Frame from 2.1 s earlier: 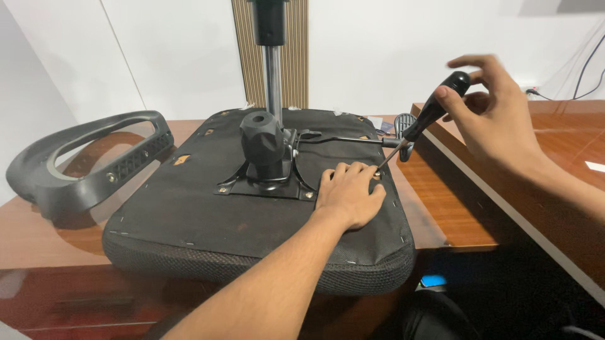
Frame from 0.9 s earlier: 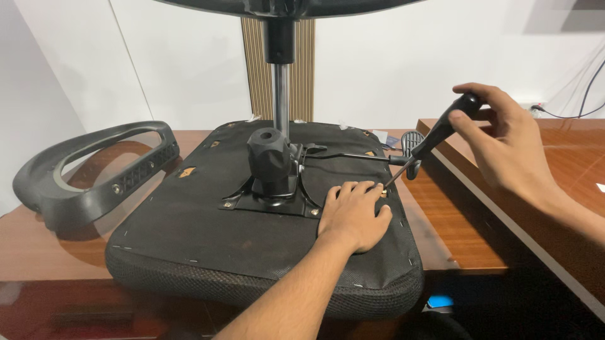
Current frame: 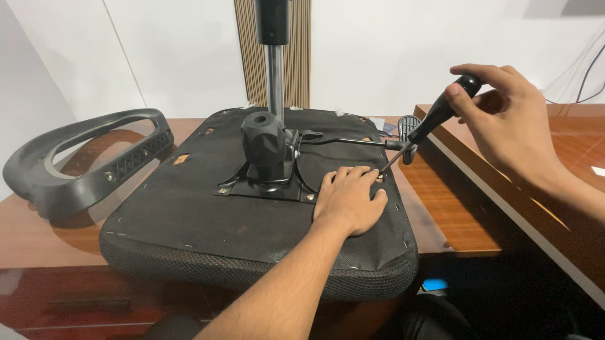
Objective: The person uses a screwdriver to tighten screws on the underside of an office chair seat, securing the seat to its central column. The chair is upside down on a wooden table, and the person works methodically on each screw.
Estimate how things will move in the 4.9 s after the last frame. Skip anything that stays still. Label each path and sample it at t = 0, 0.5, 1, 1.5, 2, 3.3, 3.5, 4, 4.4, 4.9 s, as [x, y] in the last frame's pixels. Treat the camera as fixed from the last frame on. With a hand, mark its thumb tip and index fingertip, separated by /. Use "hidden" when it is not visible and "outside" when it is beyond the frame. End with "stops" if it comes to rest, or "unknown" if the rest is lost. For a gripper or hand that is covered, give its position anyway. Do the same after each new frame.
left hand: [381, 194]/[373, 172] [381, 195]/[374, 172] [382, 194]/[373, 172] [378, 191]/[363, 170] [373, 182]/[364, 185] [371, 190]/[370, 174] stops
right hand: [452, 95]/[459, 76] [462, 96]/[458, 77] [450, 98]/[457, 69] [451, 94]/[455, 77] [448, 98]/[456, 79] [459, 92]/[453, 80] [454, 90]/[456, 83] [452, 100]/[462, 82] [447, 97]/[456, 88] [447, 102]/[463, 72]

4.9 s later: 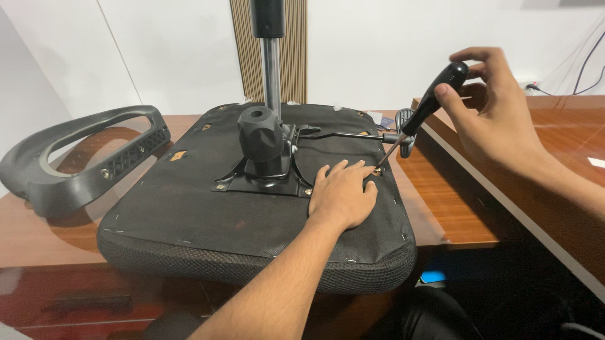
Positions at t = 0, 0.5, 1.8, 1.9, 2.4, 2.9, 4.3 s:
right hand: [444, 91]/[459, 61] [441, 90]/[445, 68] [445, 87]/[445, 59] [444, 86]/[445, 57] [451, 82]/[456, 49] [444, 84]/[450, 60] [453, 79]/[455, 55]

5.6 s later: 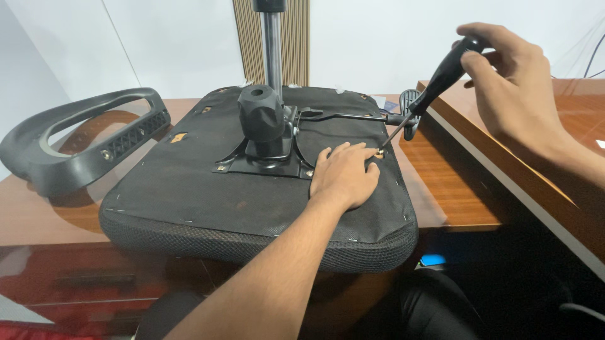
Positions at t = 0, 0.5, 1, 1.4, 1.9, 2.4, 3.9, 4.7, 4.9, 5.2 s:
right hand: [468, 53]/[463, 30] [469, 55]/[461, 30] [460, 59]/[475, 27] [450, 65]/[457, 37] [456, 65]/[462, 35] [458, 57]/[467, 31] [456, 60]/[454, 32] [451, 64]/[460, 40] [452, 64]/[469, 27] [455, 58]/[458, 32]

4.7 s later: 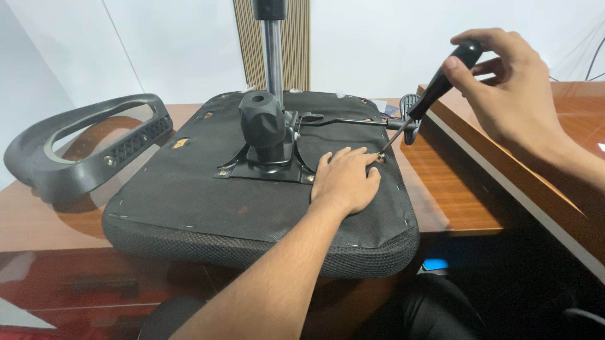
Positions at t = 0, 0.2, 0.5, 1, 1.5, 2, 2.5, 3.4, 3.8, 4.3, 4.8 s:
right hand: [451, 69]/[460, 44] [452, 68]/[468, 32] [454, 63]/[457, 37] [457, 60]/[457, 33] [462, 57]/[460, 31] [461, 62]/[466, 27] [462, 64]/[474, 28] [454, 64]/[460, 39] [462, 58]/[460, 38] [459, 58]/[462, 35] [471, 61]/[467, 33]

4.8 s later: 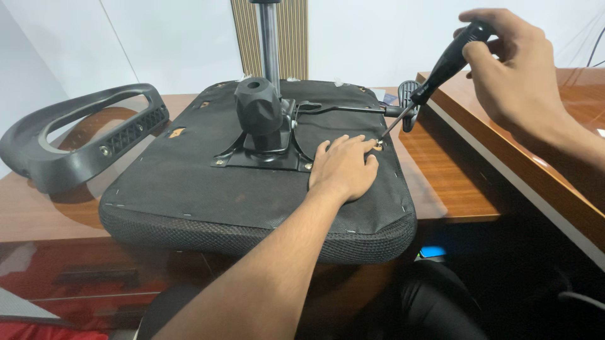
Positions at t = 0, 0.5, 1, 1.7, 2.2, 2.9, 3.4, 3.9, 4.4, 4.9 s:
right hand: [472, 43]/[468, 13] [464, 42]/[467, 16] [463, 36]/[463, 12] [459, 51]/[467, 18] [457, 43]/[470, 17] [462, 44]/[469, 30] [468, 44]/[467, 20] [469, 45]/[481, 11] [457, 45]/[469, 19] [455, 43]/[461, 21]

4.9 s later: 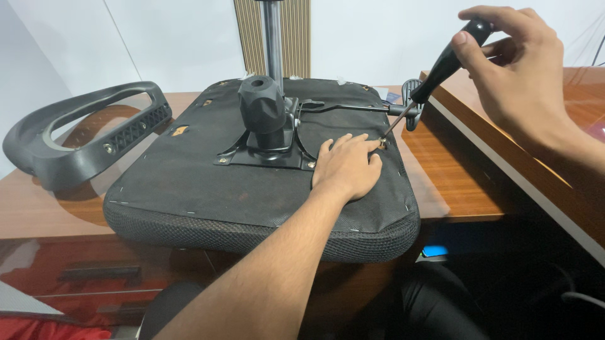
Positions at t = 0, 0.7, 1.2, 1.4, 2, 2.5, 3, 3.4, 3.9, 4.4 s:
right hand: [461, 41]/[467, 19] [456, 42]/[467, 13] [455, 50]/[465, 19] [458, 48]/[473, 11] [469, 43]/[481, 13] [470, 42]/[480, 6] [455, 48]/[465, 19] [458, 44]/[464, 18] [458, 46]/[477, 5] [453, 43]/[464, 14]

